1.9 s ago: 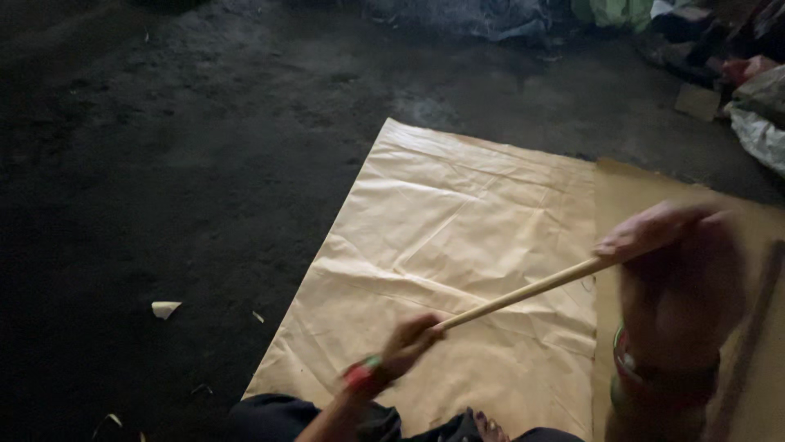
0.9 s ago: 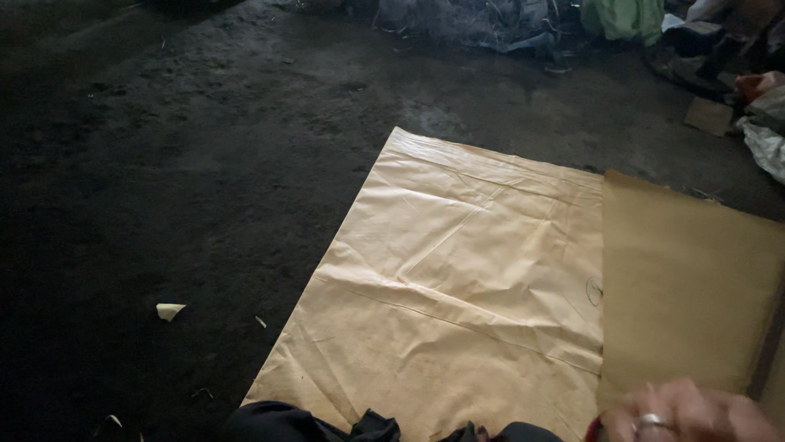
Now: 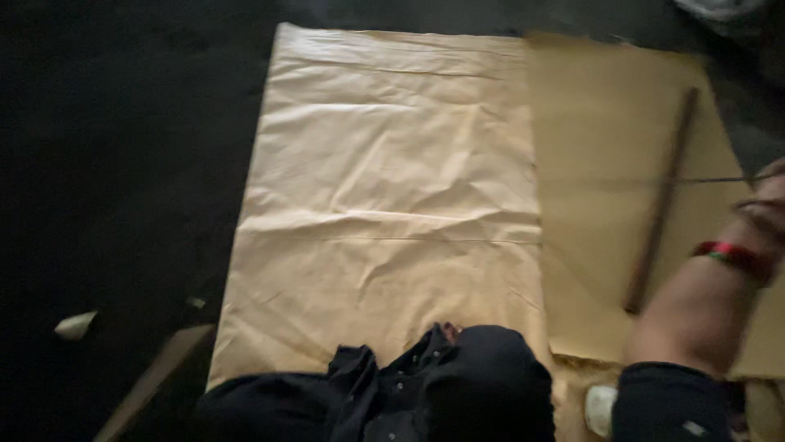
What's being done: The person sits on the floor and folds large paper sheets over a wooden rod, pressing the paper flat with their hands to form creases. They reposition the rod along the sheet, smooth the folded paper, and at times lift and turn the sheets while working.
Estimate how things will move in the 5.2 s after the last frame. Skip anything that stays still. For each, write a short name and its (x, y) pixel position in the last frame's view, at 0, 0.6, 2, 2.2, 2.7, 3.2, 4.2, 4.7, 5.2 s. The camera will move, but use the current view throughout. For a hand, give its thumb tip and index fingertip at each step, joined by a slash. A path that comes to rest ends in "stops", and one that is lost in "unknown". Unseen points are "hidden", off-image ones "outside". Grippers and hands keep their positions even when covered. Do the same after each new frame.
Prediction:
rolled paper tube: (153, 381) (395, 301) hidden hidden hidden hidden hidden hidden hidden
large tan paper sheet: (632, 203) (632, 203) (632, 203) (743, 198) (753, 160) (703, 162) (399, 205) (375, 190) (375, 181)
dark wooden bar: (662, 200) (662, 200) (662, 200) (662, 200) (662, 200) (726, 145) (647, 163) (620, 234) (620, 234)
left hand: (202, 376)/(190, 376) (353, 311)/(353, 298) (431, 336)/(439, 319) (458, 326)/(465, 312) (567, 303)/(557, 298) (586, 275)/(572, 286) (266, 250)/(263, 271) (329, 341)/(340, 309) (362, 341)/(368, 316)

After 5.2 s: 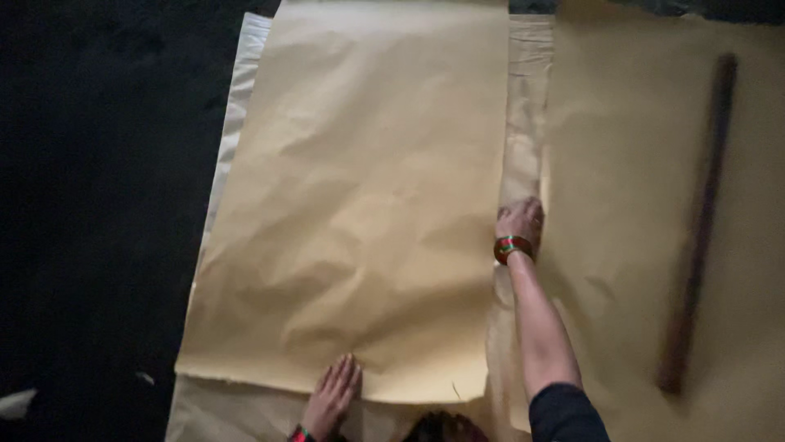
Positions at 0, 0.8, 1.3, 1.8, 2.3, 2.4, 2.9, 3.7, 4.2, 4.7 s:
thin metal rod: (526, 219) (533, 232) (544, 163) (383, 240) (353, 326) (351, 332) hidden hidden hidden hidden
large tan paper sheet: (362, 203) (367, 215) (360, 207) (332, 325) (350, 352) (350, 352) (362, 285) (372, 226) (377, 213) (367, 233)
left hand: (348, 395)/(355, 365) (342, 408)/(356, 378) (321, 358)/(327, 355) outside outside outside unknown
right hand: (507, 206)/(537, 190) (531, 242)/(527, 239) (575, 241)/(564, 227) (424, 244)/(404, 241) (409, 329)/(408, 326) (412, 330)/(411, 328) (569, 341)/(595, 324) (436, 375)/(459, 335) (387, 325)/(377, 308) (473, 313)/(486, 306)

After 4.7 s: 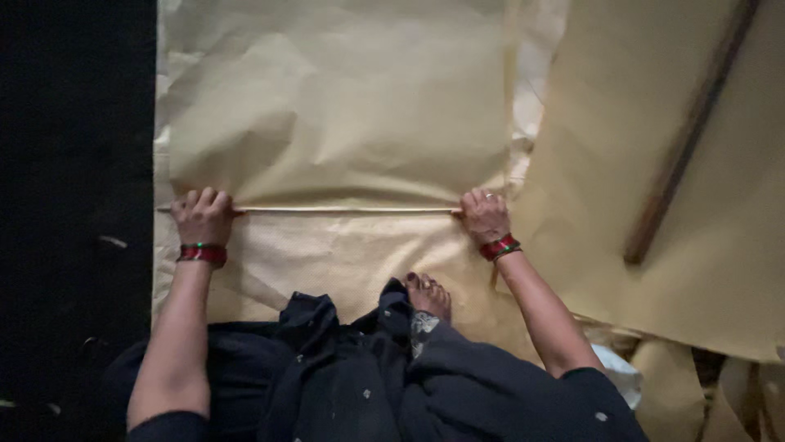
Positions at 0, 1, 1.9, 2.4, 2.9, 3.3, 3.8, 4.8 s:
large tan paper sheet: (341, 110) (344, 138) (342, 133) (359, 135) (358, 136) (357, 147) (351, 144) (355, 136)
left hand: (245, 209)/(228, 202) (242, 230)/(229, 223) (221, 226)/(204, 225) (237, 221)/(211, 221) (316, 220)/(305, 217) (282, 226)/(269, 223) (249, 221)/(242, 221) (273, 202)/(229, 189)
right hand: (450, 204)/(464, 197) (407, 225)/(419, 218) (449, 221)/(466, 216) (452, 218)/(470, 211) (363, 218)/(359, 215) (428, 225)/(438, 216) (456, 223)/(470, 214) (426, 197)/(477, 176)

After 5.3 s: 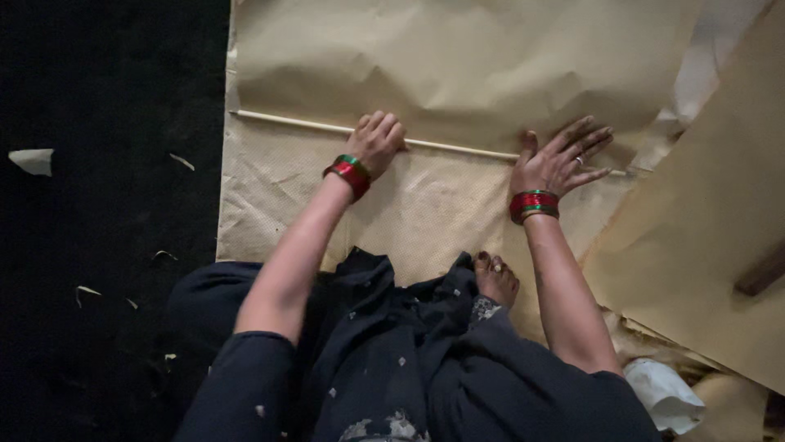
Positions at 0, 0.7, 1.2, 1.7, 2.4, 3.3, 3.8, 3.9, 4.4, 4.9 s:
large tan paper sheet: (454, 76) (425, 100) (439, 89) (412, 79) (437, 95) (459, 105) (448, 151) (436, 141) (423, 177) (418, 185)
left hand: (403, 139)/(398, 131) (405, 185)/(399, 178) (420, 185)/(410, 177) (412, 161)/(404, 154) (428, 175)/(421, 165) (439, 159)/(435, 145) (418, 190)/(409, 182) (418, 180)/(410, 168) (426, 202)/(417, 186) (423, 210)/(414, 196)
right hand: (528, 128)/(591, 120) (458, 137)/(498, 98) (452, 174)/(482, 139) (435, 111)/(467, 64) (478, 127)/(523, 89) (534, 110)/(581, 87) (499, 149)/(534, 116) (499, 123)/(538, 88) (527, 243)/(516, 193) (450, 170)/(482, 142)

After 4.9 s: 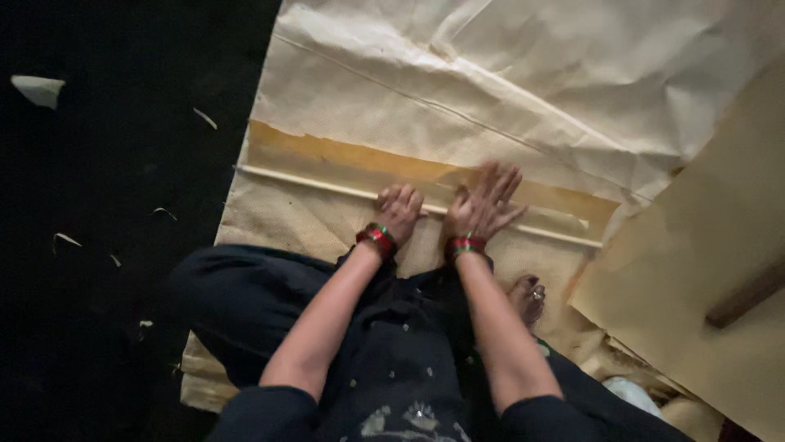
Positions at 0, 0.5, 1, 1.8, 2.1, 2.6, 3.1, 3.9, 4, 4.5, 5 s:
large tan paper sheet: (427, 187) (422, 178) (406, 184) (436, 98) (409, 151) (383, 160) (388, 185) (382, 168) (379, 166) (393, 121) (374, 168)
left hand: (427, 212)/(421, 197) (423, 181)/(430, 164) (434, 141)/(421, 98) (438, 109)/(433, 88) (402, 158)/(400, 151) (385, 165)/(378, 155) (391, 182)/(376, 164) (379, 160)/(370, 147) (377, 165)/(365, 151) (377, 120)/(364, 111) (383, 172)/(370, 160)
right hand: (459, 177)/(494, 155) (478, 164)/(522, 145) (461, 158)/(505, 135) (489, 34)/(547, 8) (493, 135)/(521, 108) (530, 113)/(579, 97) (506, 178)/(556, 170) (507, 161)/(549, 148) (508, 169)/(548, 156) (527, 101)/(577, 77) (500, 151)/(543, 133)

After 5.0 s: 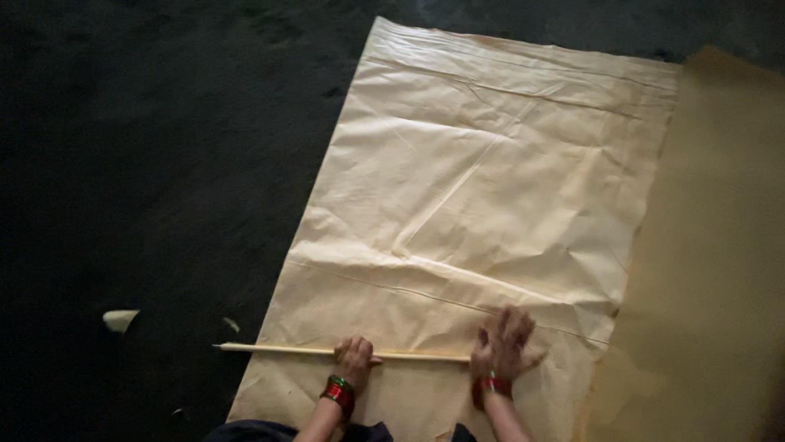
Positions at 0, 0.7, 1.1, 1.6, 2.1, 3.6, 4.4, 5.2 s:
large tan paper sheet: (374, 355) (354, 370) (367, 334) (361, 346) (410, 405) (456, 349) (456, 302) (421, 376)
left hand: (384, 358)/(371, 348) (370, 379)/(358, 366) (373, 336)/(364, 328) (369, 348)/(360, 341) (409, 400)/(399, 392) (406, 302)/(381, 274) (406, 294)/(398, 283) (389, 369)/(378, 361)
right hand: (480, 325)/(509, 305) (480, 352)/(510, 330) (480, 310)/(513, 288) (488, 314)/(518, 290) (485, 368)/(517, 346) (418, 315)/(451, 289) (405, 258)/(432, 234) (482, 352)/(514, 335)

